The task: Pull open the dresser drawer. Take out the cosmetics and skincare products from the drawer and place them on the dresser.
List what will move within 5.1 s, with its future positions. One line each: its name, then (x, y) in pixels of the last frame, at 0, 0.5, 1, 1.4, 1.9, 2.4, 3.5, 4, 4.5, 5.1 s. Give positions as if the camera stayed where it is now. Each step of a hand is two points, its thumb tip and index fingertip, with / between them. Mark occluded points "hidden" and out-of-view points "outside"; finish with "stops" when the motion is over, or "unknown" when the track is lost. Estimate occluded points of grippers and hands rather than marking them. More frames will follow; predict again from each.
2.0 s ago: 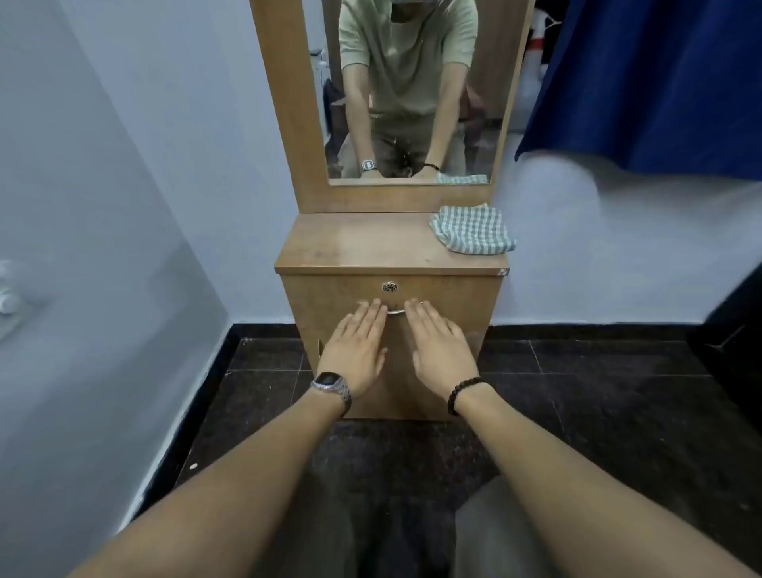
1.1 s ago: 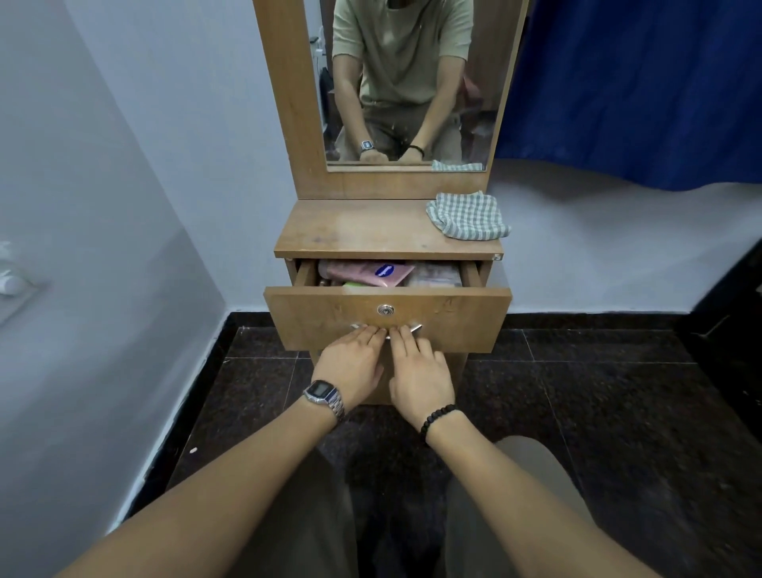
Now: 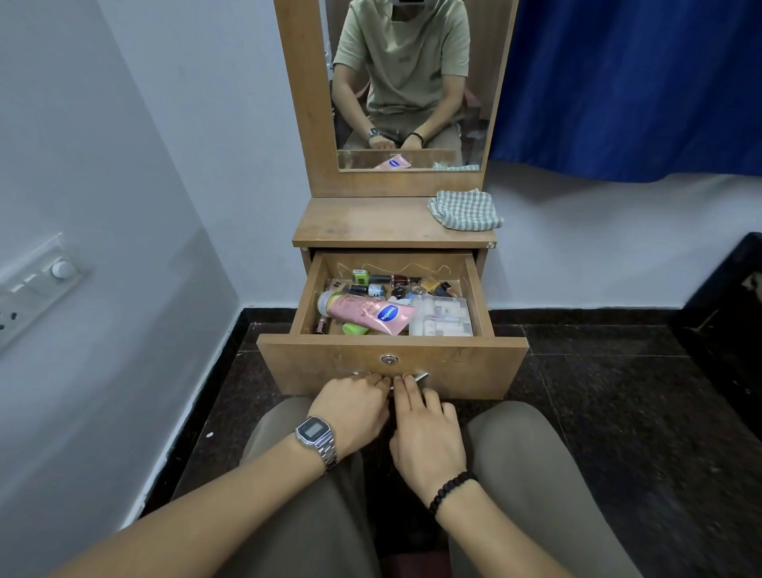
flat clear plastic case: (441, 317) (441, 317) (441, 317) (441, 317) (451, 320) (448, 305) (333, 214) (331, 205) stops
left hand: (385, 412)/(384, 398) (394, 406)/(392, 392) (405, 351)/(391, 360) (426, 295)/(422, 292) (431, 305)/(422, 310) (433, 276)/(428, 287) (328, 230)/(319, 216) (320, 219)/(313, 216) (320, 216)/(308, 212) (335, 288)/(359, 264)
right hand: (398, 461)/(401, 402) (400, 477)/(402, 417) (427, 372)/(416, 348) (446, 326)/(445, 305) (449, 326)/(442, 335) (450, 326)/(445, 325) (365, 230)/(356, 218) (363, 218)/(351, 222) (360, 213)/(353, 218) (366, 282)/(360, 269)

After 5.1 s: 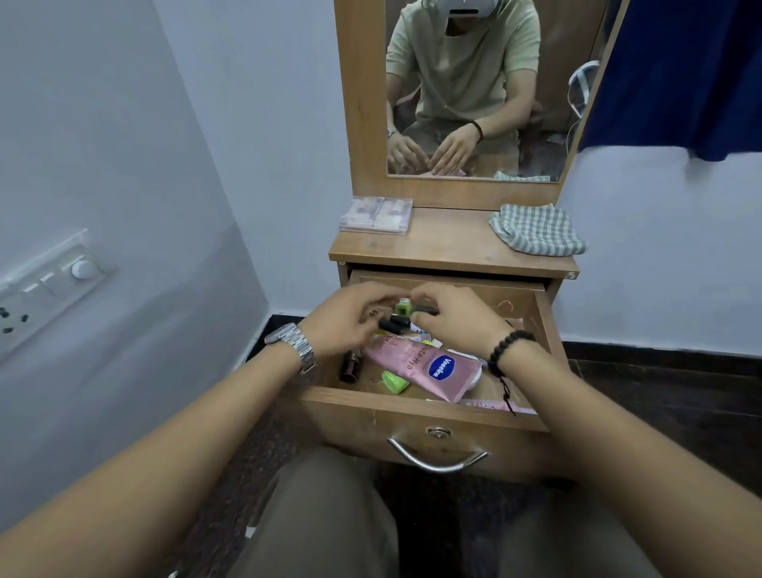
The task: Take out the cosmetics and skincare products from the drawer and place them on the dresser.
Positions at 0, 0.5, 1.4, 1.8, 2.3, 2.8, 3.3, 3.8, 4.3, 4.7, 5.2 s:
pink Vaseline tube: (423, 366) (414, 362) (346, 152) (364, 136) (364, 142) (364, 149) stops
round white jar: hidden hidden hidden hidden hidden (456, 370) (450, 383) (459, 336) (428, 308) (367, 251) (441, 303)
left hand: (375, 317)/(407, 290) (383, 371)/(412, 326) (390, 198)/(349, 183) (392, 173)/(356, 156) (387, 184)/(348, 166) (415, 320)/(417, 320) (427, 337)/(429, 333) (449, 350)/(446, 302) (438, 329)/(428, 289) (384, 264)/(360, 239) (443, 314)/(442, 286)
right hand: (415, 313)/(407, 296) (437, 366)/(437, 334) (418, 293)/(422, 263) (399, 308)/(405, 268) (408, 319)/(413, 278) (457, 370)/(450, 342) (439, 400)/(464, 381) (463, 329)/(468, 317) (448, 311)/(449, 296) (436, 328)/(437, 305) (437, 326)/(457, 280)

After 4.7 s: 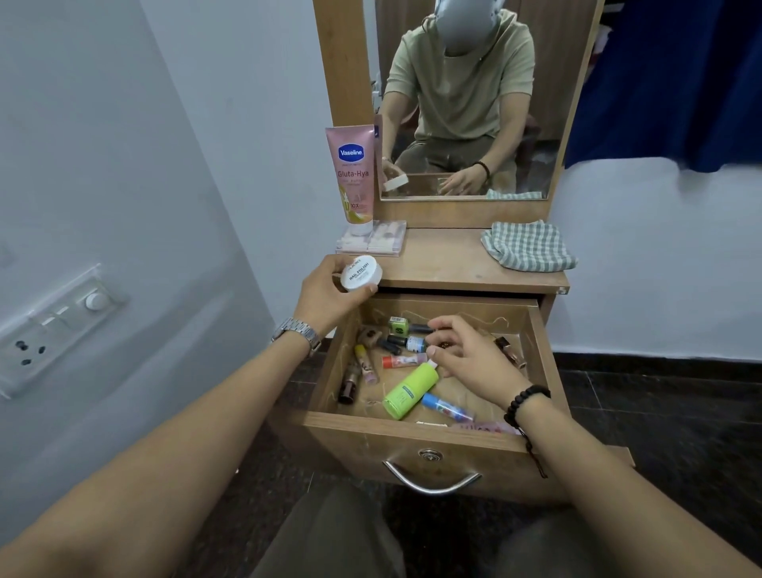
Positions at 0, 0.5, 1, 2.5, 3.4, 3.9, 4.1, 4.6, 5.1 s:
round white jar: (361, 274) (431, 322) (423, 329) (352, 261) stops
lime green bottle: (411, 390) (411, 390) (411, 390) (421, 384) (450, 311) (428, 219) (423, 217) stops
left hand: (375, 287)/(352, 263) (431, 335)/(431, 306) (424, 342)/(423, 314) (422, 402)/(417, 364) (372, 369)/(356, 330) (376, 375)/(364, 328) (375, 374)/(365, 328) (373, 372)/(363, 331) (373, 375)/(363, 343)
right hand: (427, 348)/(428, 325) (426, 346)/(445, 300) (427, 342)/(428, 316) (449, 371)/(428, 353) (431, 331)/(441, 310) (416, 234)/(435, 210) (417, 231)/(435, 205) (413, 226)/(435, 204) (472, 380)/(462, 375)

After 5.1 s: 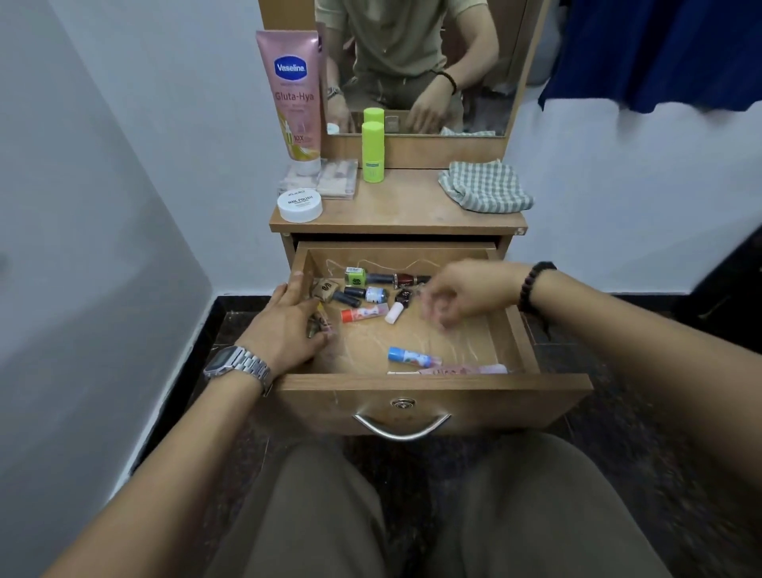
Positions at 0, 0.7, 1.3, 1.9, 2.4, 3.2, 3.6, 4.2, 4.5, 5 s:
pink bottle with white cap: (462, 371) (456, 365) (429, 191) (411, 141) (400, 144) (403, 137) stops
dark nail polish with white cap: (398, 307) (398, 307) (398, 307) (398, 307) (398, 307) (403, 298) (409, 296) (339, 196) (332, 184) (328, 189)
clear nail polish with black cap: (434, 298) (434, 298) (434, 298) (434, 298) (434, 298) (423, 289) (433, 286) (398, 194) (363, 180) (357, 185)
left hand: (334, 329)/(320, 295) (332, 330)/(323, 300) (334, 329)/(324, 306) (340, 332)/(339, 293) (339, 325)/(342, 293) (402, 304)/(392, 293) (398, 286)/(397, 280) (337, 184)/(337, 182) (330, 167)/(327, 164) (331, 169)/(332, 162)
right hand: (439, 325)/(428, 321) (471, 370)/(468, 358) (434, 184)/(438, 149) (413, 128)/(420, 102) (404, 127)/(408, 97) (436, 286)/(434, 285) (435, 291)/(436, 282) (394, 199)/(400, 163) (364, 180)/(364, 143) (357, 181)/(356, 146)

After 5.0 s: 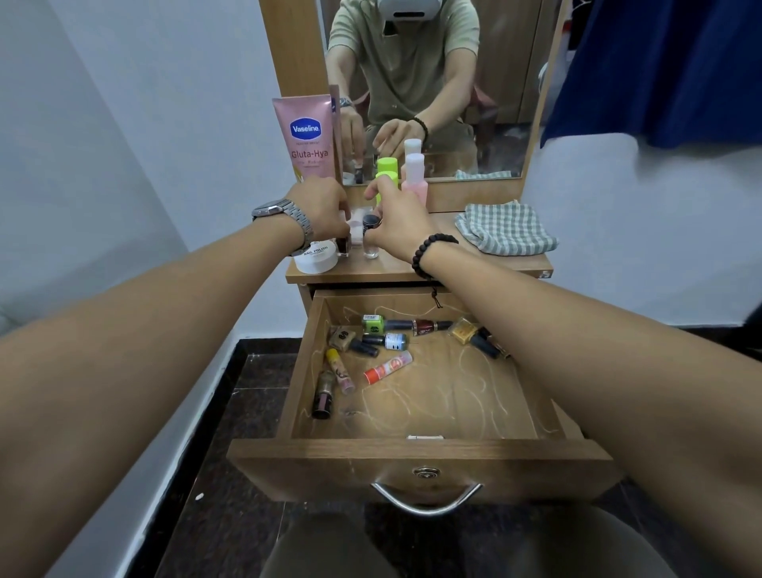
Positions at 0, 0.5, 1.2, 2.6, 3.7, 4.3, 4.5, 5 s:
dark nail polish with white cap: (343, 241) (346, 241) (342, 221) stops
clear nail polish with black cap: (371, 236) (372, 238) (347, 248) stops
lip balm with red cap: (388, 367) (388, 367) (388, 367) (400, 359) (411, 343) (423, 314) (432, 279) (399, 214)
lip balm with yellow cap: (339, 371) (339, 371) (339, 371) (339, 371) (339, 371) (345, 378) (346, 380) (351, 386)
left hand: (345, 222)/(346, 214) (344, 227)/(339, 222) (321, 200)/(321, 178) (408, 352)/(383, 350) (389, 315)/(385, 321) (356, 371)/(361, 371) (350, 380)/(349, 379) (347, 381)/(355, 386)
right hand: (372, 232)/(369, 198) (372, 233)/(370, 200) (348, 241)/(347, 210) (439, 325)/(420, 322) (422, 355)/(420, 340) (425, 333)/(426, 316) (424, 298)/(429, 287) (393, 228)/(399, 206)

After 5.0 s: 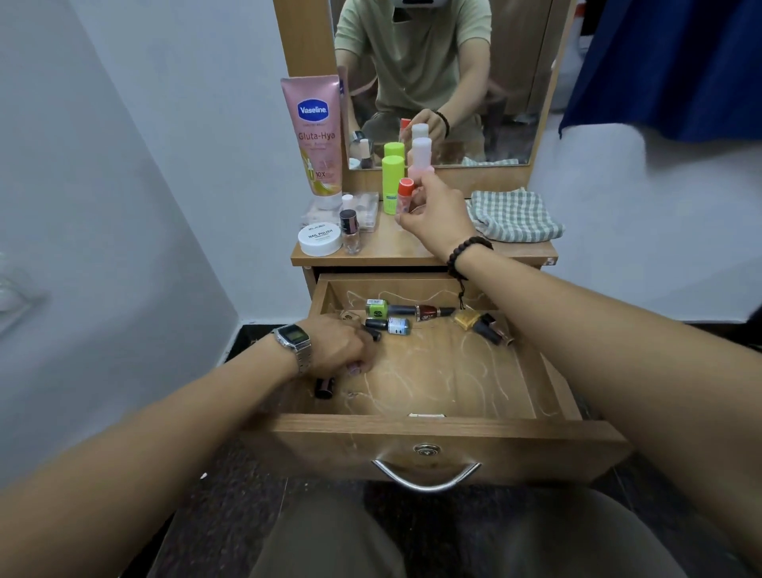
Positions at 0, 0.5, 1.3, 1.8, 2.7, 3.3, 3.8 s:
lip balm with red cap: (405, 198) (386, 199) (382, 196) (397, 162) (383, 204) stops
lip balm with yellow cap: (354, 366) (370, 363) (388, 328) (393, 326) (378, 325) (377, 320) (385, 277)
left hand: (350, 363)/(358, 368) (376, 357)/(380, 355) (391, 334)/(393, 324) (397, 331)/(399, 323) (385, 331)/(387, 321) (384, 312)/(382, 299) (391, 262)/(380, 236)
right hand: (399, 211)/(404, 190) (385, 207)/(390, 186) (382, 207)/(389, 202) (388, 162)/(404, 164) (384, 202)/(394, 204) (398, 179)/(407, 189) (380, 289)/(385, 287)

